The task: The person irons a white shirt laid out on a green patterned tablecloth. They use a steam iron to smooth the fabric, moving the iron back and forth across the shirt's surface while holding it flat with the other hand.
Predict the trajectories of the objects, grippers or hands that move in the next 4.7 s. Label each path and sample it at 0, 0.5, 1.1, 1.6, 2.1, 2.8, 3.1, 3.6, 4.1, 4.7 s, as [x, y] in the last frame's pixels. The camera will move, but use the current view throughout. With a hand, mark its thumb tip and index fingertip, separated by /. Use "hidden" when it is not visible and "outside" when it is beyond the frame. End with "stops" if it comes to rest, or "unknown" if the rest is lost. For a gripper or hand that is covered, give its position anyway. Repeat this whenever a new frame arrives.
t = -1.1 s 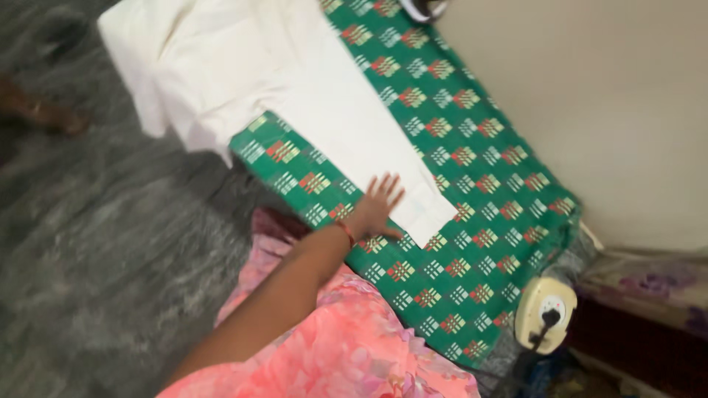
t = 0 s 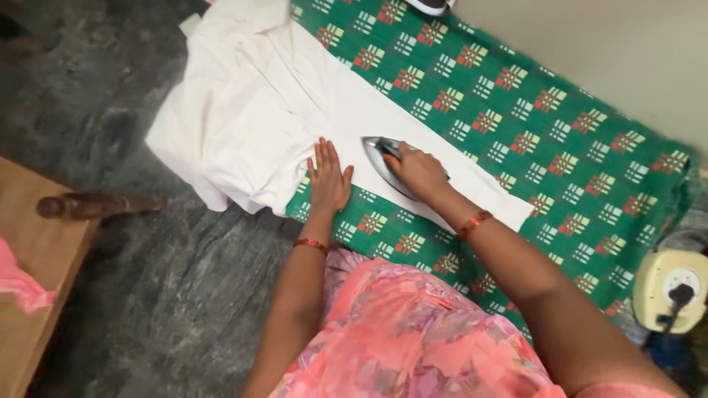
black and silver iron: [396, 165] [443, 171] [450, 185] [470, 190] [483, 184] [518, 173] [505, 186] [525, 186] [515, 179] [486, 172]
left hand: [352, 166]/[327, 142] [347, 158]/[323, 130] [395, 233]/[383, 198] [374, 221]/[364, 205] [237, 186]/[211, 187] [364, 202]/[353, 190] [374, 198]/[360, 188] [379, 198]/[364, 188] [388, 197]/[374, 187] [382, 211]/[365, 198]
right hand: [387, 156]/[403, 152] [443, 155]/[462, 159] [446, 164]/[465, 166] [465, 172]/[481, 170] [489, 165]/[504, 168] [516, 154]/[536, 149] [500, 172]/[520, 158] [520, 175]/[533, 164] [512, 166]/[531, 159] [489, 165]/[505, 159]

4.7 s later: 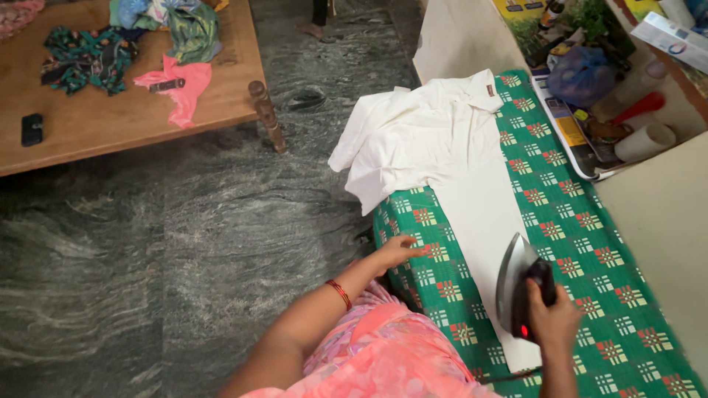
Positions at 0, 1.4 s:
black and silver iron: [522, 289] [406, 365]
left hand: [423, 250]/[413, 238] [299, 356]/[278, 297]
right hand: [530, 283]/[543, 293] outside/[414, 391]

